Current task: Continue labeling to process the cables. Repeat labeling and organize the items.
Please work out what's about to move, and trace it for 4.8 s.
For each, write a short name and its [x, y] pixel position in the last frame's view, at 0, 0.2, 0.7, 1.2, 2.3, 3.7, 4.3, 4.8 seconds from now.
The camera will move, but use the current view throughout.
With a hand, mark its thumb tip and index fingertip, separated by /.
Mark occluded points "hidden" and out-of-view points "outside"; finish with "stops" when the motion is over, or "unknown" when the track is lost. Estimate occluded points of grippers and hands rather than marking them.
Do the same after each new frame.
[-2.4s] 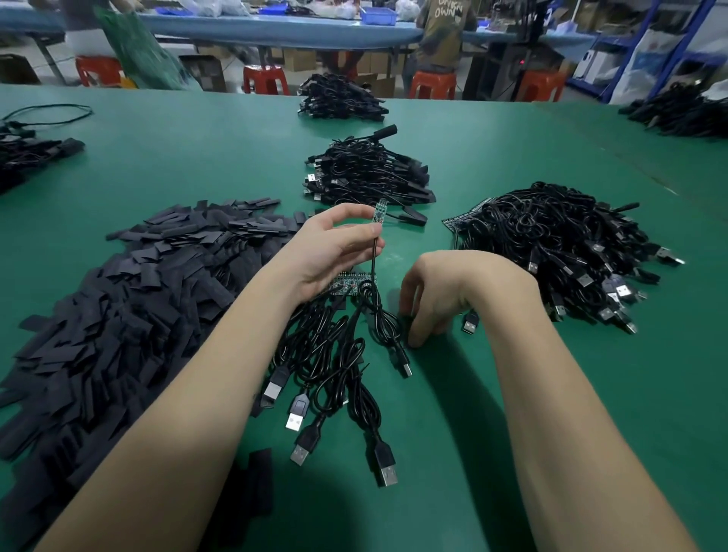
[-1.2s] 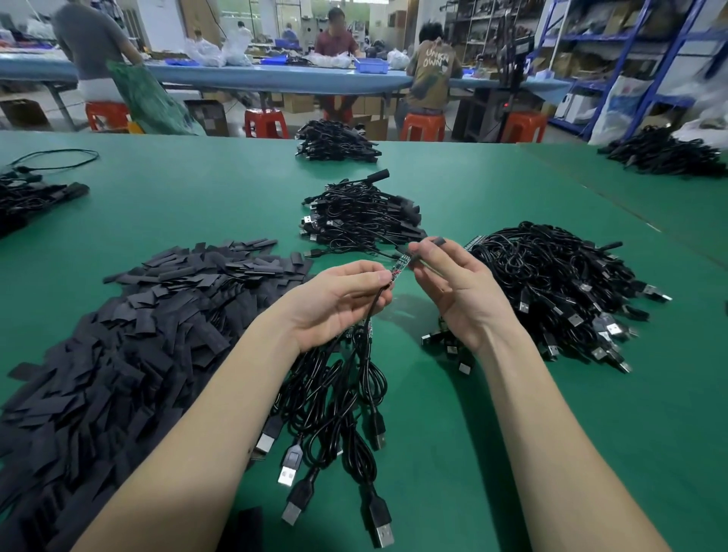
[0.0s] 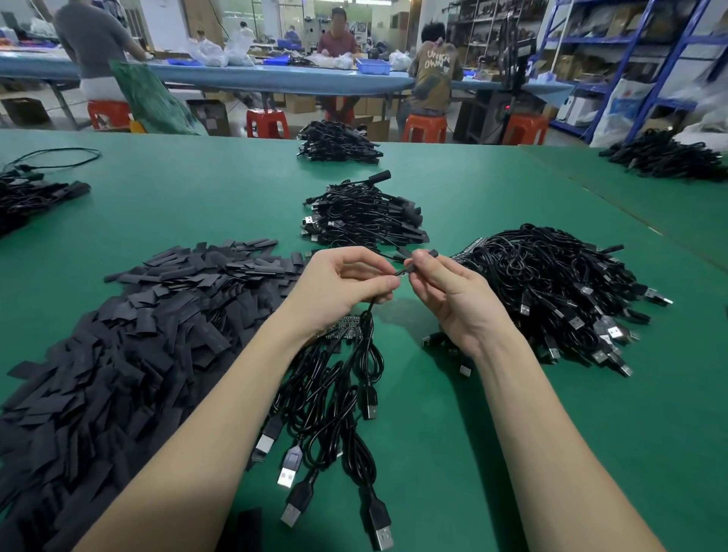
coiled black USB cable: [369, 357] [365, 357] [364, 360] [365, 359] [370, 337] hidden hidden hidden
bunch of USB cables on a circuit board strip: [324, 404] [324, 404] [324, 404] [324, 404] [324, 404] [321, 397] [322, 380] [314, 385]
flat black label sleeve: [422, 259] [422, 258] [413, 262] [400, 266] [418, 252] hidden hidden hidden
left hand: [397, 287]/[393, 276] [399, 285]/[398, 280] [397, 286]/[396, 281] [396, 284]/[388, 277] [405, 291]/[389, 277] [362, 252]/[360, 259] [374, 291]/[364, 282] [373, 286]/[378, 281]
right hand: [416, 257]/[413, 256] [415, 253]/[408, 256] [407, 258]/[400, 263] [398, 261]/[389, 269] [417, 247]/[424, 237] [353, 323]/[361, 313] [372, 287]/[370, 284] [371, 288]/[363, 287]

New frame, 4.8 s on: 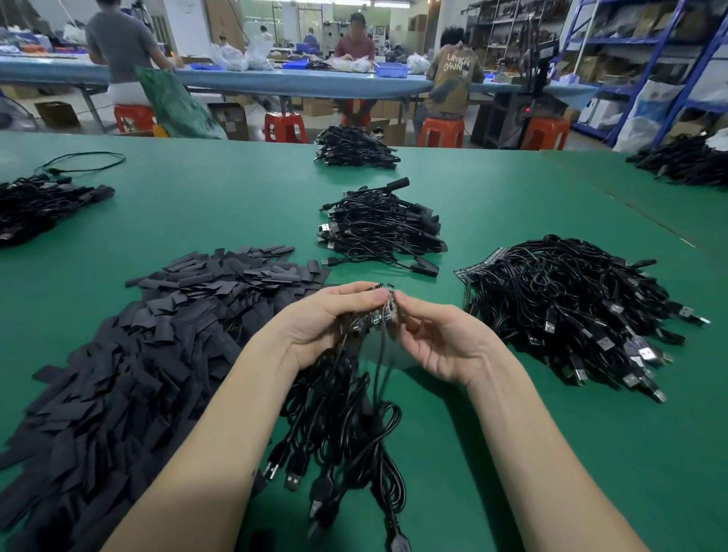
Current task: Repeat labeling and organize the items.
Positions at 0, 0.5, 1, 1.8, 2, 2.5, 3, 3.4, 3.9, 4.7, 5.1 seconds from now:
coiled black USB cable: [381, 419] [392, 388] [393, 393] [368, 384] [364, 385] [343, 393] [305, 391] [302, 386] [309, 394] stops
bunch of USB cables on a circuit board strip: [332, 407] [352, 410] stops
flat black label sleeve: hidden hidden hidden [394, 235] [429, 250] [438, 260] [432, 270] [419, 279] [431, 269] [415, 277] [418, 276]
left hand: [392, 301]/[397, 296] [416, 299]/[416, 292] [421, 322]/[420, 318] [391, 297]/[391, 288] [391, 291]/[392, 285] [399, 293]/[404, 290] [393, 303]/[399, 296] [392, 304]/[397, 299] [406, 299]/[399, 291] stops
right hand: [390, 303]/[382, 302] [416, 279]/[417, 277] [363, 277]/[352, 280] [393, 236]/[401, 234] [419, 260]/[421, 248] [431, 263]/[432, 251] [427, 275]/[422, 261] [414, 288]/[412, 271] [426, 269]/[422, 267] [412, 277]/[404, 278] [414, 270]/[411, 256]

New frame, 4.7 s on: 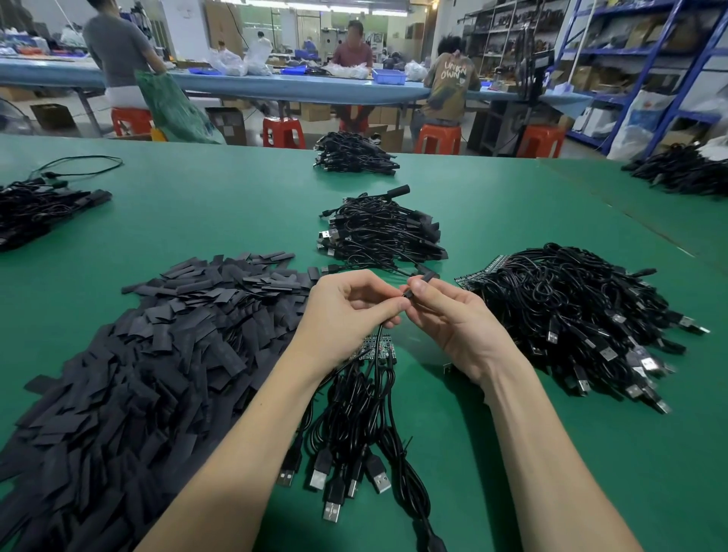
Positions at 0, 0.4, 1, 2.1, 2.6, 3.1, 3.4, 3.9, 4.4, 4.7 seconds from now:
right hand: [414, 285]/[405, 286] [416, 279]/[412, 264] [416, 278]/[412, 261] [416, 277]/[415, 261] [423, 277]/[421, 263] stops

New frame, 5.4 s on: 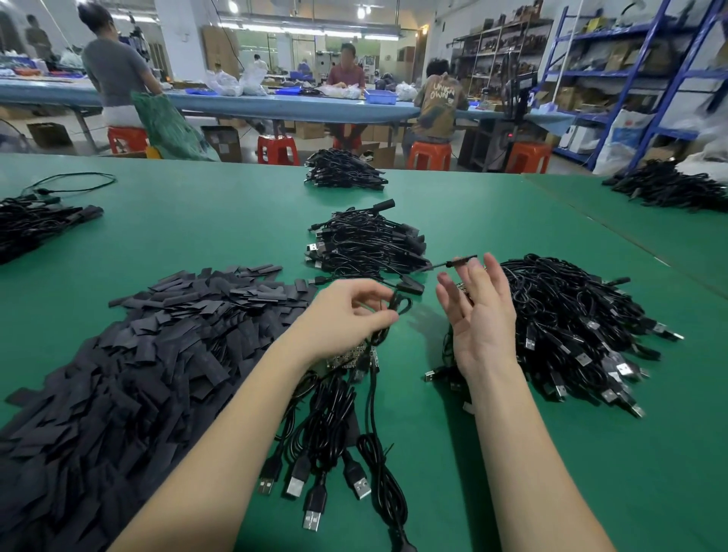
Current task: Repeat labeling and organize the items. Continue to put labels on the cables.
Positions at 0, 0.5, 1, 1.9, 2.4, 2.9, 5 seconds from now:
coiled black USB cable: [389, 303] [367, 259] [357, 264] hidden hidden hidden hidden
coiled black USB cable: [381, 478] [381, 478] [381, 478] [381, 478] [382, 485] [392, 468] [394, 434]
bunch of USB cables on a circuit board strip: [328, 423] [328, 423] [328, 423] [328, 423] [318, 425] [327, 401] [339, 403]
flat black label sleeve: [462, 261] [412, 287] [403, 292] hidden hidden hidden hidden
left hand: [398, 315]/[398, 298] [358, 249]/[372, 242] [356, 250]/[362, 240] [376, 280]/[369, 274] [373, 293]/[371, 303] [380, 309]/[384, 304] [384, 311]/[381, 300]
right hand: [469, 263]/[479, 257] [409, 286]/[412, 277] [395, 295]/[391, 291] [381, 310]/[377, 316] [356, 355]/[369, 341] [380, 306]/[379, 303] [345, 252]/[351, 255]

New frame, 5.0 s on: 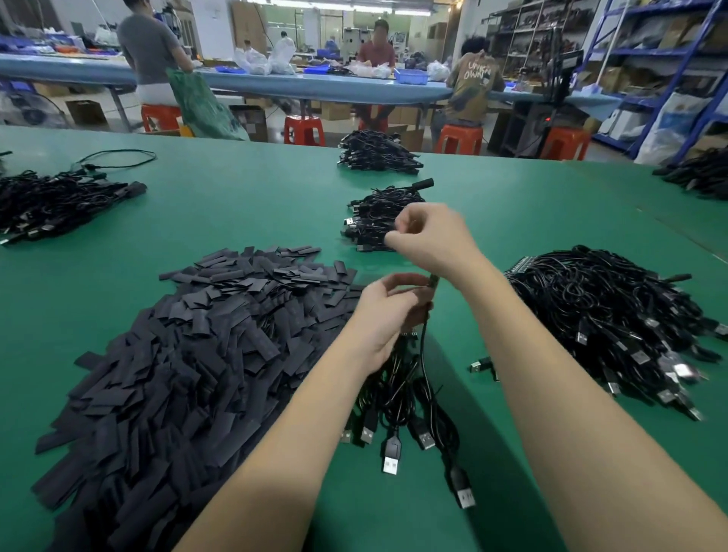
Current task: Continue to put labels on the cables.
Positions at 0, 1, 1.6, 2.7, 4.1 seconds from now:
coiled black USB cable: [438, 419] [436, 415] [436, 418] [425, 397] [426, 399]
flat black label sleeve: [395, 236] [472, 262] [466, 269] [467, 265] [455, 276]
left hand: [428, 297]/[427, 286] [427, 292]/[434, 285] [429, 295]/[438, 287] [443, 293]/[442, 285] [437, 293]/[436, 283]
right hand: [392, 235]/[399, 239] [465, 262]/[459, 254] [461, 270]/[455, 262] [463, 263]/[463, 259] [449, 275]/[450, 272]

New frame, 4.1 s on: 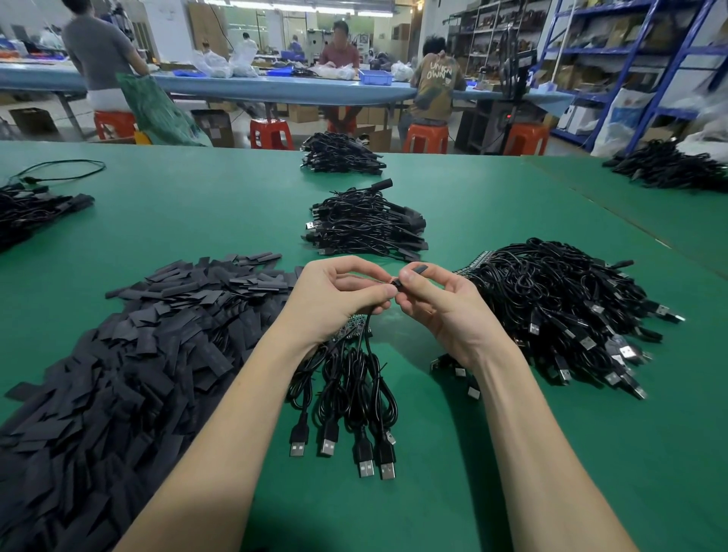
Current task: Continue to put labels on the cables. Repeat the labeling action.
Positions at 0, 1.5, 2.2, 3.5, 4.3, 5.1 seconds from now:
coiled black USB cable: [382, 402] [383, 400] [401, 342] [363, 236] hidden hidden
flat black label sleeve: [409, 275] [407, 266] [440, 250] [426, 252] stops
left hand: [392, 294]/[390, 284] [398, 286]/[393, 278] [407, 308]/[402, 298] [348, 219]/[354, 218] [367, 259]/[366, 255] [345, 284]/[358, 288]
right hand: [401, 275]/[403, 273] [406, 259]/[410, 247] [435, 249]/[431, 256] [374, 293]/[372, 308] [373, 294]/[372, 310] [352, 320]/[361, 309]

